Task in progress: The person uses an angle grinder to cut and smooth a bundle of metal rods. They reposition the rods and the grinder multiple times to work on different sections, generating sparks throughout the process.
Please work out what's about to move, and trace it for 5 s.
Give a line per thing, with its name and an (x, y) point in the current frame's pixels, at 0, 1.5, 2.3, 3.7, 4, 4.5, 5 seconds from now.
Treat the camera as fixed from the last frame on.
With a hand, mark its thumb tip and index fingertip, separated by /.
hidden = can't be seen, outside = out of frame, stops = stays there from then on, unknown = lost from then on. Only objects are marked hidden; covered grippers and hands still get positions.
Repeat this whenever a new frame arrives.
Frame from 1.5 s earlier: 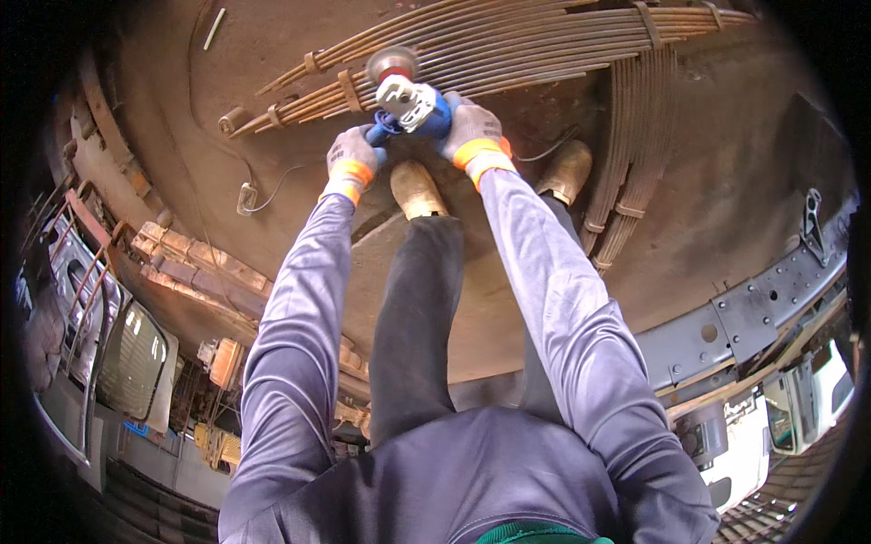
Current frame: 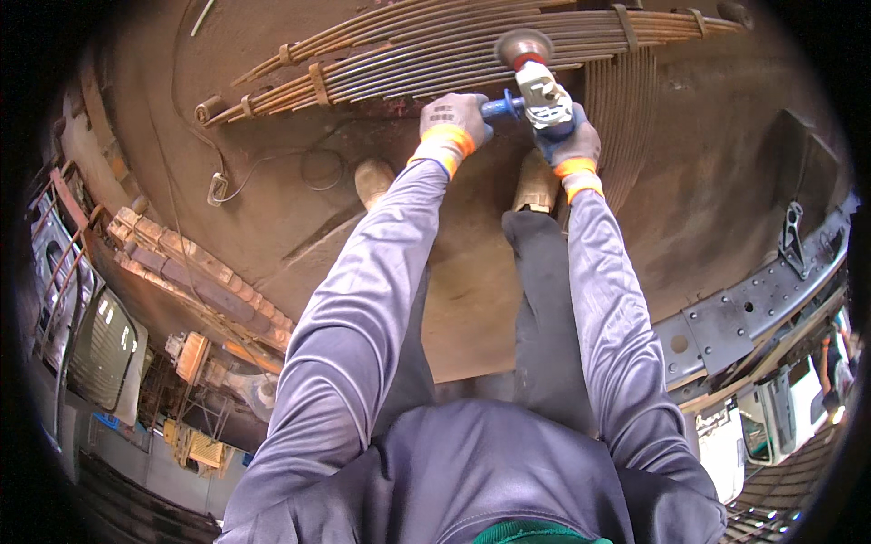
blue and silver angle grinder with wire cup brush: (543, 95) (513, 103) (463, 105) (398, 113) (507, 88) (458, 50) (378, 76)
left hand: (482, 125)/(483, 111) (461, 141)/(464, 126) (421, 146)/(422, 129) (369, 153)/(368, 136) (455, 123)/(454, 109) (403, 96)/(402, 85) (321, 111)/(328, 99)
right hand: (530, 126)/(551, 105) (513, 141)/(533, 115) (476, 138)/(490, 113) (421, 140)/(432, 114) (504, 118)/(525, 99) (461, 98)/(483, 71) (372, 114)/(399, 91)

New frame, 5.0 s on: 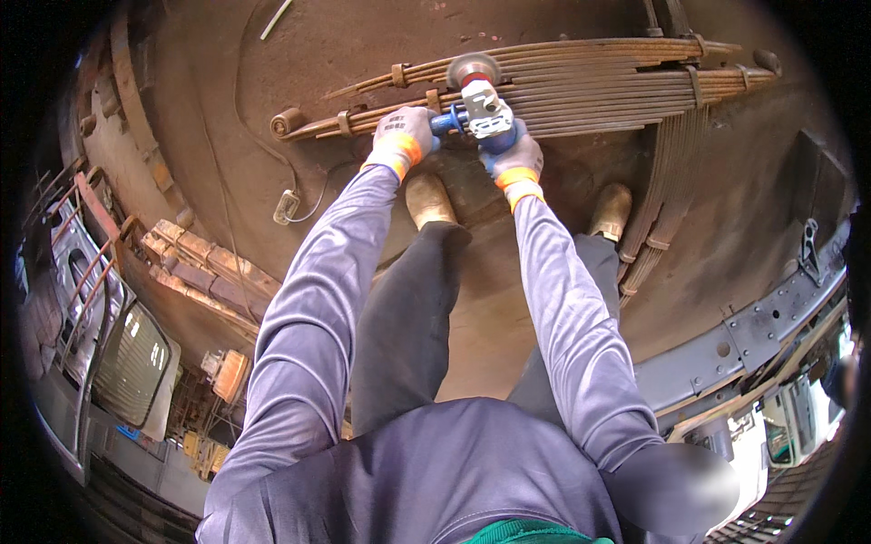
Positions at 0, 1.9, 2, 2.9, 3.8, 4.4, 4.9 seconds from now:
blue and silver angle grinder with wire cup brush: (486, 110) (505, 66) (505, 59) (532, 61) (533, 74) (539, 74) (551, 78)
left hand: (430, 138)/(433, 127) (444, 66)/(440, 54) (446, 54)/(442, 42) (492, 32)/(483, 24) (511, 50)/(500, 46) (519, 54)/(507, 47) (536, 56)/(525, 49)
right hand: (479, 147)/(502, 126) (476, 104)/(499, 94) (474, 95)/(497, 87) (483, 76)/(498, 71) (486, 85)/(501, 75) (494, 86)/(503, 79) (503, 88)/(514, 81)

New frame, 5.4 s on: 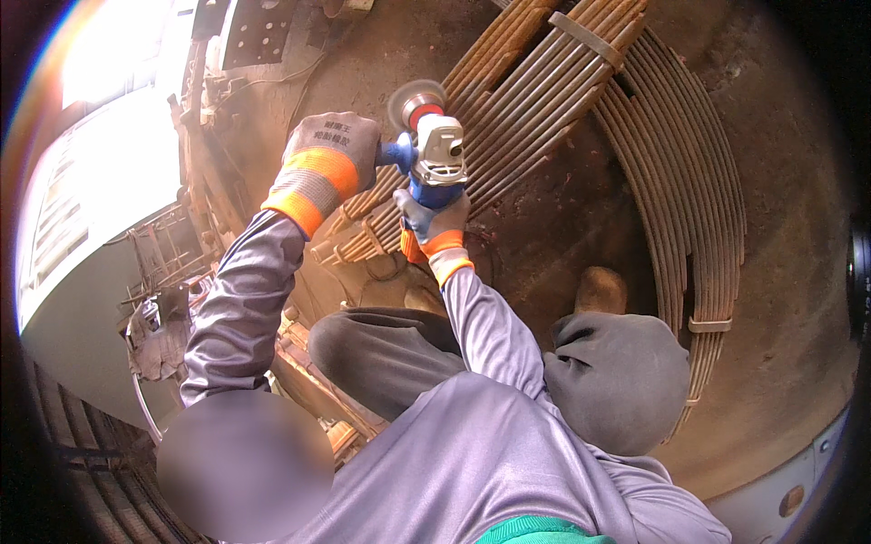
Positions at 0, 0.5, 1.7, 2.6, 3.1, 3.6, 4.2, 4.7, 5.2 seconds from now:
blue and silver angle grinder with wire cup brush: (437, 152) (437, 149) (441, 140) (441, 136) (444, 133) (444, 132) (444, 127) stops
left hand: (361, 157)/(356, 157) (359, 152)/(354, 152) (356, 143)/(354, 138) (354, 137)/(351, 131) (357, 134)/(353, 129) (355, 130)/(351, 126) (356, 128)/(352, 118) (355, 124)/(346, 116) (354, 125)/(345, 111)
right hand: (393, 193)/(415, 176) (393, 190)/(413, 175) (394, 179)/(412, 168) (391, 174)/(414, 160) (393, 170)/(415, 159) (392, 171)/(414, 159) (397, 165)/(416, 159) (393, 164)/(413, 158) (391, 162)/(415, 147)

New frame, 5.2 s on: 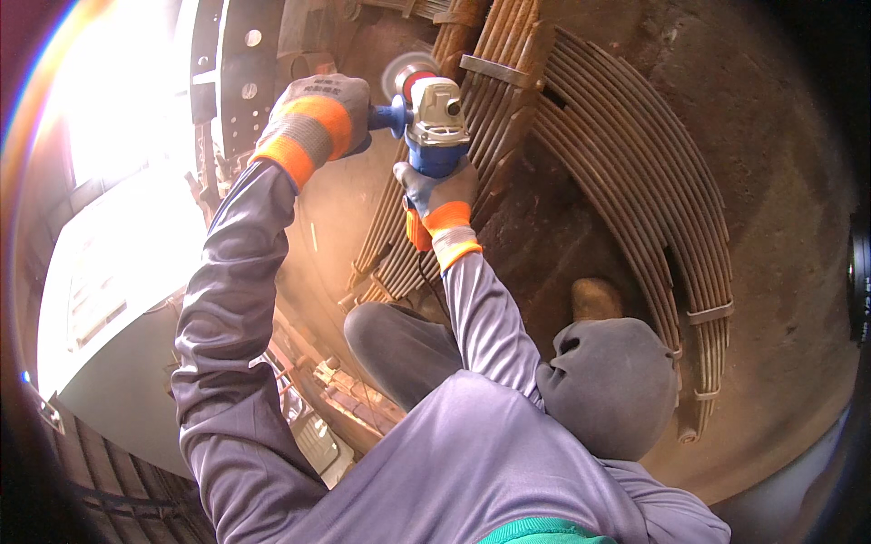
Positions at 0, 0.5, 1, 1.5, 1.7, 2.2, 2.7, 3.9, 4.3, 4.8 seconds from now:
blue and silver angle grinder with wire cup brush: (435, 116) (443, 111) (437, 110) (433, 107) (435, 107) (431, 105) (432, 104) (428, 127) (421, 136) (420, 144)
left hand: (352, 129)/(343, 121) (353, 122)/(343, 113) (348, 120)/(341, 110) (343, 116)/(339, 109) (342, 117)/(339, 109) (340, 115)/(336, 105) (338, 115)/(333, 105) (349, 137)/(344, 132) (349, 145)/(344, 142) (354, 155)/(347, 152)
right hand: (396, 168)/(416, 151) (397, 160)/(417, 150) (394, 156)/(417, 148) (395, 153)/(415, 148) (395, 153)/(414, 149) (395, 153)/(412, 146) (391, 158)/(412, 138) (395, 173)/(414, 161) (392, 177)/(409, 165) (393, 184)/(410, 172)

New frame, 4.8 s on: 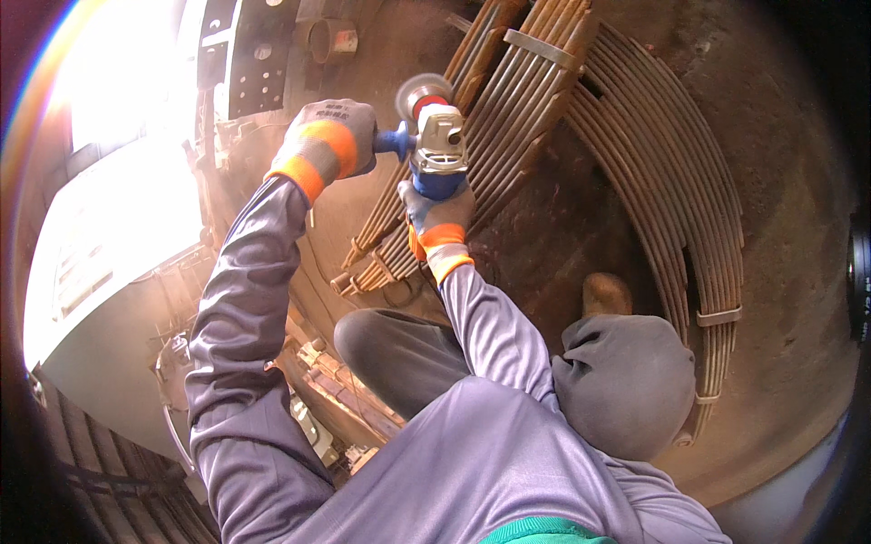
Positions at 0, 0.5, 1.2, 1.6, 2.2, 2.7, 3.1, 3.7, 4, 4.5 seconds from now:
blue and silver angle grinder with wire cup brush: (438, 141) (439, 143) (448, 163) (455, 152) (436, 158) (431, 158) (433, 155) (433, 160) (423, 179) (417, 167)
left hand: (358, 151)/(352, 145) (359, 155)/(354, 151) (378, 173)/(376, 169) (383, 164)/(379, 158) (381, 165)/(378, 162) (371, 169)/(366, 170) (371, 166)/(368, 166) (369, 172)/(367, 171) (365, 191)/(363, 189) (357, 182)/(358, 177)
right hand: (404, 181)/(424, 169) (402, 189)/(423, 170) (414, 203)/(431, 191) (412, 194)/(432, 182) (411, 198)/(424, 186) (407, 197)/(422, 185) (408, 197)/(422, 186) (407, 201)/(421, 191) (399, 223)/(413, 203) (397, 211)/(411, 196)

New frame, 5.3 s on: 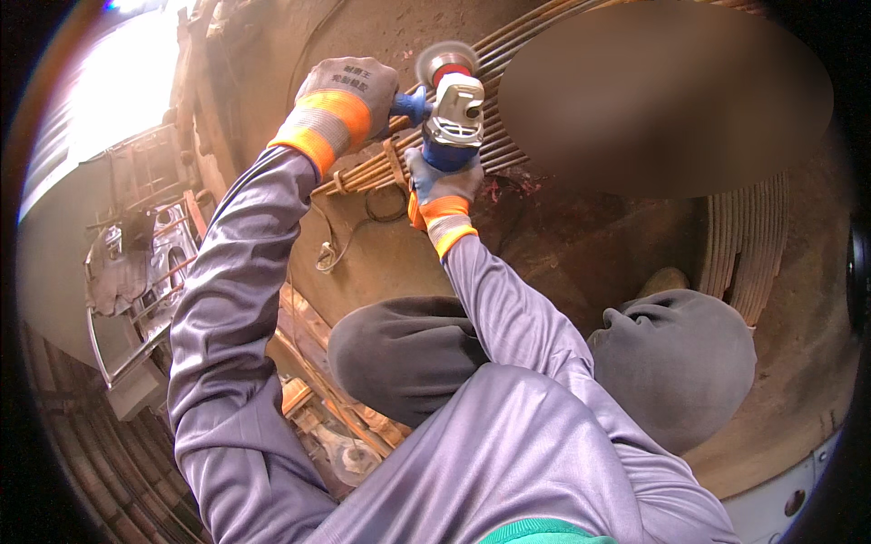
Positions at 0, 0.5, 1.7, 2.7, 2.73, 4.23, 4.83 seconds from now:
blue and silver angle grinder with wire cup brush: (455, 112) (443, 120) (431, 128) (421, 142) (420, 141) (410, 126) (406, 131)
left hand: (372, 108)/(371, 103) (365, 122)/(365, 114) (357, 139)/(355, 133) (345, 159)/(348, 147) (345, 161)/(348, 149) (338, 150)/(338, 141) (340, 161)/(337, 150)
right hand: (406, 152)/(435, 131) (401, 161)/(426, 142) (394, 172)/(422, 147) (388, 185)/(415, 161) (388, 187)/(415, 162) (385, 169)/(402, 149) (387, 178)/(406, 157)

